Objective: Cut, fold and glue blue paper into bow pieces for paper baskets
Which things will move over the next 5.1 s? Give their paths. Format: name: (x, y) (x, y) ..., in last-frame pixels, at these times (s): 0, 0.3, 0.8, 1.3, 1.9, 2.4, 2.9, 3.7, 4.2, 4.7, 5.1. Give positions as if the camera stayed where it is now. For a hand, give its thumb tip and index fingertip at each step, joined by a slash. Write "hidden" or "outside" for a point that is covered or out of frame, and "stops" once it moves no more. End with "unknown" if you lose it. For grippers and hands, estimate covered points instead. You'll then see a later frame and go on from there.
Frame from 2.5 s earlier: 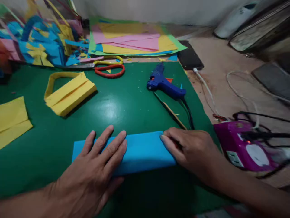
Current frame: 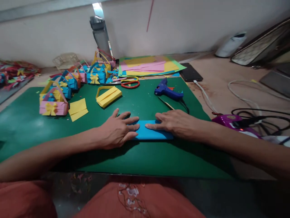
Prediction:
blue paper sheet: (145, 130) (139, 130) (135, 130) (135, 131) (136, 132) (136, 132) (137, 132) (136, 122) (138, 122) (141, 122) (144, 121)
metal utility knife: (169, 106) (169, 106) (169, 106) (169, 106) (169, 106) (169, 106) (169, 106) (174, 109) (171, 111) (168, 110) (184, 124)
left hand: (137, 133)/(139, 129) (137, 126)/(134, 128) (144, 158)/(141, 133) (149, 173)/(148, 137) (133, 164)/(135, 138) (108, 150)/(108, 138) (144, 147)/(152, 135) (143, 135)/(150, 121) (144, 138)/(150, 113) (144, 133)/(154, 112) (143, 133)/(152, 109)
right hand: (162, 124)/(146, 126) (158, 125)/(149, 128) (142, 152)/(144, 133) (161, 155)/(157, 134) (165, 159)/(162, 135) (166, 159)/(162, 134) (164, 155)/(163, 133) (181, 112)/(173, 107) (176, 116)/(168, 105) (182, 119)/(173, 112) (210, 133)/(193, 128)

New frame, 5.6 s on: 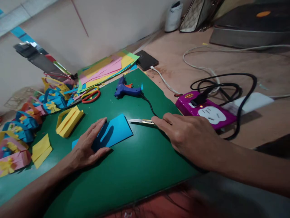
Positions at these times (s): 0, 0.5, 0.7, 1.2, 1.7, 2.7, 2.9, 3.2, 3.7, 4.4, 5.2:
blue paper sheet: (105, 136) (103, 136) (103, 137) (102, 137) (102, 136) (103, 136) (105, 135) (105, 134) (104, 135) (104, 132) (106, 130)
metal utility knife: (149, 122) (141, 130) (141, 132) (140, 132) (140, 134) (127, 138) (127, 142) (116, 144) (122, 141) (127, 121) (110, 143)
left hand: (109, 146)/(106, 119) (105, 140)/(114, 126) (105, 137)/(117, 129) (107, 135)/(118, 127) (107, 134)/(118, 126) (106, 132)/(118, 126) (107, 132)/(118, 125) (106, 132)/(118, 125) (111, 134)/(117, 122) (101, 133)/(111, 125) (98, 133)/(110, 123)
right hand: (169, 123)/(156, 123) (161, 128)/(151, 129) (159, 128)/(151, 129) (156, 129)/(148, 130) (158, 131)/(149, 133) (144, 135)/(135, 136) (143, 138)/(133, 139) (134, 140)/(124, 141) (138, 136)/(129, 137) (136, 119)/(130, 118) (122, 137)/(117, 138)

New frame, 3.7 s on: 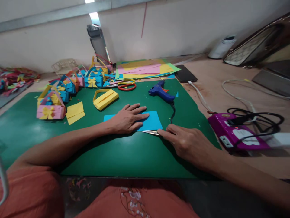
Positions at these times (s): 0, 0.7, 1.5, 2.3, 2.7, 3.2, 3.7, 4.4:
metal utility knife: (155, 133) (161, 118) (142, 130) (165, 127) (180, 126) (174, 119) (159, 114) (161, 110)
left hand: (141, 124)/(148, 116) (132, 120)/(140, 117) (127, 119)/(140, 114) (130, 117)/(140, 114) (134, 126)/(139, 111) (135, 123)/(135, 104) (119, 113)/(118, 109) (132, 130)/(128, 111)
right hand: (171, 134)/(158, 132) (171, 119)/(161, 118) (154, 129)/(145, 129) (179, 131)/(170, 131) (193, 130)/(184, 128) (185, 124)/(178, 122) (167, 117)/(161, 113) (169, 114)/(164, 109)

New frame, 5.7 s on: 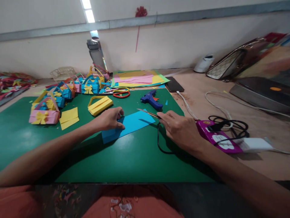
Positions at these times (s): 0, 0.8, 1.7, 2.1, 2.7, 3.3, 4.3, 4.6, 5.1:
metal utility knife: (154, 115) (159, 113) (165, 120) (165, 129) (151, 128) (148, 130) (154, 126) (144, 131) (134, 133)
left hand: (124, 127)/(122, 117) (134, 134)/(131, 131) (131, 127)/(132, 129) (131, 126)/(130, 128) (129, 127)/(127, 129) (134, 126)/(130, 128) (135, 124)/(128, 126) (135, 122)/(124, 123) (133, 121)/(127, 124)
right hand: (161, 119)/(158, 115) (170, 118)/(165, 116) (173, 124)/(170, 124) (177, 132)/(170, 132) (161, 129)/(156, 129) (154, 131)/(150, 130) (163, 128)/(158, 128) (153, 131)/(148, 131) (145, 132)/(139, 133)

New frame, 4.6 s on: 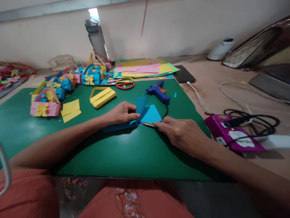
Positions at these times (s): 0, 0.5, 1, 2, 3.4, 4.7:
metal utility knife: (151, 125) (140, 127) (141, 128) (132, 128) (134, 128) (116, 132)
left hand: (141, 116)/(129, 117) (139, 114)/(132, 118) (139, 113)/(134, 117) (139, 111)/(135, 116) (137, 105)/(132, 109) (137, 104)/(131, 109)
right hand: (162, 126)/(155, 125) (152, 127)/(145, 127) (155, 130)/(145, 128) (149, 130)/(138, 129) (146, 131)/(139, 129) (132, 136)/(122, 133)

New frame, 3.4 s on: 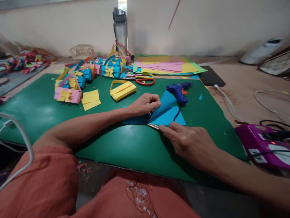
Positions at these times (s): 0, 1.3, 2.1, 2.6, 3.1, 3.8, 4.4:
blue paper sheet: (153, 115) (153, 115) (154, 115) (154, 116) (151, 117) (152, 116) (153, 109)
metal utility knife: (156, 127) (137, 129) (145, 142) (186, 108) (199, 98) (213, 111) (213, 111)
left hand: (161, 103)/(156, 107) (162, 103)/(155, 106) (167, 104)/(161, 111) (165, 126)/(166, 122) (164, 126)/(158, 122) (161, 128)/(155, 118) (157, 114)/(154, 112)
right hand: (169, 132)/(159, 129) (153, 134)/(142, 130) (164, 147)/(151, 143) (200, 121)/(183, 109) (202, 107)/(197, 103) (169, 126)/(170, 121) (175, 112)/(175, 115)

